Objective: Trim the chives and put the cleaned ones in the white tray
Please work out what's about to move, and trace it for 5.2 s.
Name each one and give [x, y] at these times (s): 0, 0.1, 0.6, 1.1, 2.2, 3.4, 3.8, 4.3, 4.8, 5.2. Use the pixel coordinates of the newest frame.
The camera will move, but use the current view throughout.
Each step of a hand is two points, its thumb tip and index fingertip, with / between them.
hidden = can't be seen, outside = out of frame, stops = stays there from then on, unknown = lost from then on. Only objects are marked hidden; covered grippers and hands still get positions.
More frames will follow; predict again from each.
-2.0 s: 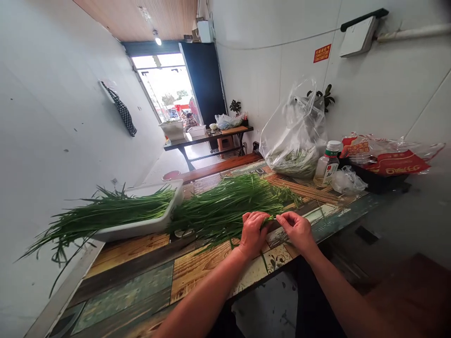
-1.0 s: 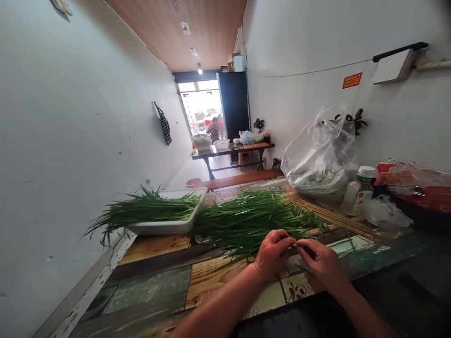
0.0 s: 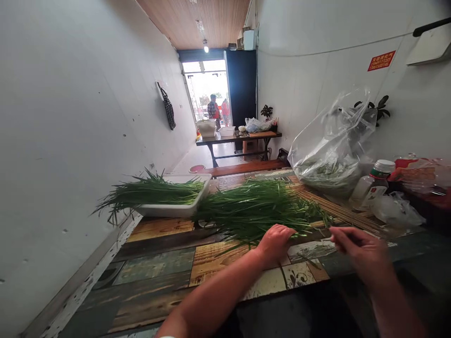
left hand: [294, 239]/[298, 237] [293, 235]/[297, 234] [285, 225]/[286, 224] [295, 237]/[298, 231] [291, 235]/[291, 225] [286, 232]/[289, 228] [292, 230]/[292, 228] [294, 236]/[297, 233] [290, 237]/[298, 236] [293, 242]/[300, 234]
right hand: [328, 230]/[325, 232] [328, 224]/[325, 230] [308, 230]/[309, 225] [307, 234]/[306, 239] [305, 223]/[304, 233] [303, 224]/[300, 224] [307, 224]/[304, 228] [303, 231]/[302, 235] stops

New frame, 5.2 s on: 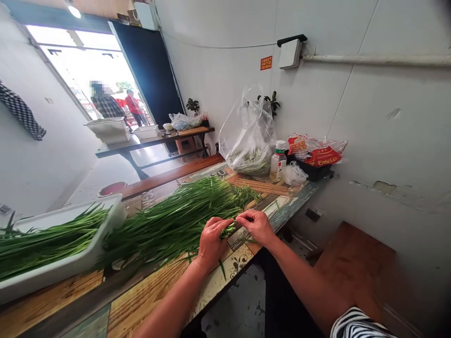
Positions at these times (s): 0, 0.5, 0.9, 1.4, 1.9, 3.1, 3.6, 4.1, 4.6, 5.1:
left hand: [231, 230]/[235, 221] [227, 234]/[236, 223] [233, 231]/[239, 225] [231, 229]/[236, 225] [222, 222]/[224, 216] [232, 232]/[235, 224] [238, 229]/[240, 225] [223, 223]/[226, 214] [222, 221]/[223, 216] [227, 225]/[230, 220]
right hand: [237, 217]/[236, 221] [238, 219]/[243, 223] [237, 223]/[238, 227] [247, 214]/[247, 217] [240, 215]/[239, 214] [243, 218]/[238, 211] [245, 218]/[251, 225] [240, 209]/[246, 210] [238, 207]/[241, 212] [231, 220]/[231, 218]

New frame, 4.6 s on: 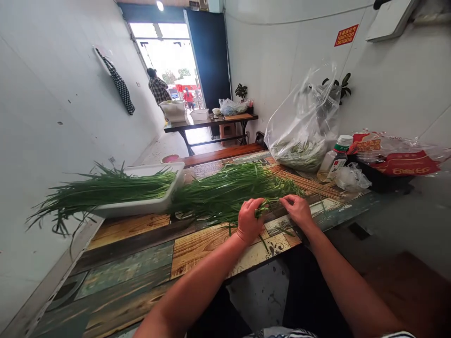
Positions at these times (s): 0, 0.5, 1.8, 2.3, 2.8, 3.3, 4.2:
left hand: [266, 207]/[266, 203] [270, 212]/[272, 208] [271, 217]/[274, 214] [269, 218]/[274, 214] [264, 210]/[270, 205] [269, 218]/[273, 211] [270, 216]/[273, 210]
right hand: [280, 198]/[281, 204] [277, 208]/[276, 206] [277, 214]/[273, 213] [287, 212]/[285, 212] [292, 199]/[291, 194] [278, 206]/[278, 208] [287, 205]/[279, 195]

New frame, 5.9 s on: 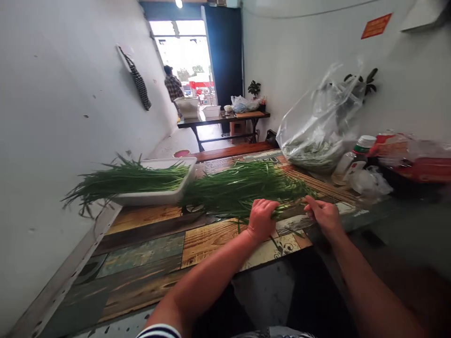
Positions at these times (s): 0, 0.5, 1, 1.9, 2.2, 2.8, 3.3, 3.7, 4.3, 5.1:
left hand: [276, 211]/[281, 207] [276, 209]/[279, 206] [281, 212]/[284, 209] [277, 215]/[282, 210] [277, 215]/[282, 209] [277, 215]/[281, 210] [279, 212]/[282, 208] [271, 202]/[274, 201] [276, 220]/[285, 211] [273, 208]/[276, 204]
right hand: [303, 195]/[303, 210] [289, 200]/[286, 202] [294, 206]/[290, 208] [303, 199]/[302, 203] [300, 203]/[302, 206] [289, 208]/[288, 209] [293, 208]/[292, 212] [292, 212]/[290, 209] [289, 209]/[286, 212] [280, 207]/[278, 208]

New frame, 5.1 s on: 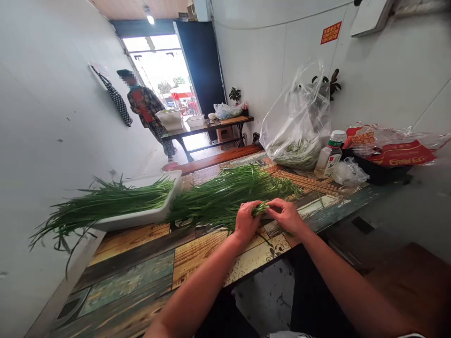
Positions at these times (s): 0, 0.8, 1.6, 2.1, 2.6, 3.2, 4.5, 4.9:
right hand: [265, 208]/[264, 209] [274, 199]/[272, 201] [278, 199]/[279, 203] [267, 207]/[266, 209] [288, 189]/[285, 200] [271, 207]/[267, 208] [273, 183]/[272, 187] [266, 196]/[264, 197]

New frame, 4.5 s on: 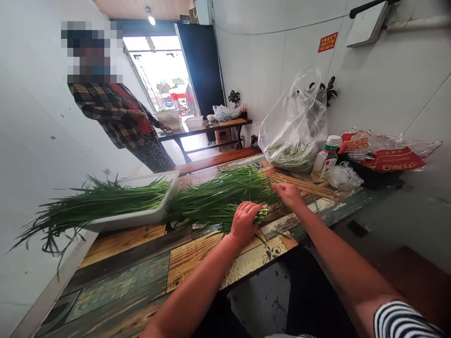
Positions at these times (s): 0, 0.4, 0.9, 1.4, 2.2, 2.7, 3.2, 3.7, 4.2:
handful of green chives: [232, 218] [232, 218] [234, 221] [230, 217] [167, 174] outside [61, 158] [115, 195] [120, 190]
left hand: [257, 220]/[264, 211] [257, 218]/[263, 209] [261, 222]/[267, 216] [258, 219]/[262, 211] [126, 146]/[128, 148] [77, 140]/[86, 138] [131, 169]/[136, 169] [171, 178]/[170, 177] [173, 169]/[169, 173]
right hand: [270, 185]/[269, 190] [263, 198]/[261, 200] [269, 215]/[269, 220] [276, 203]/[275, 209] [233, 196]/[229, 186] [233, 197]/[229, 187] [232, 198]/[228, 186] [231, 196]/[226, 180] [230, 196]/[223, 183]

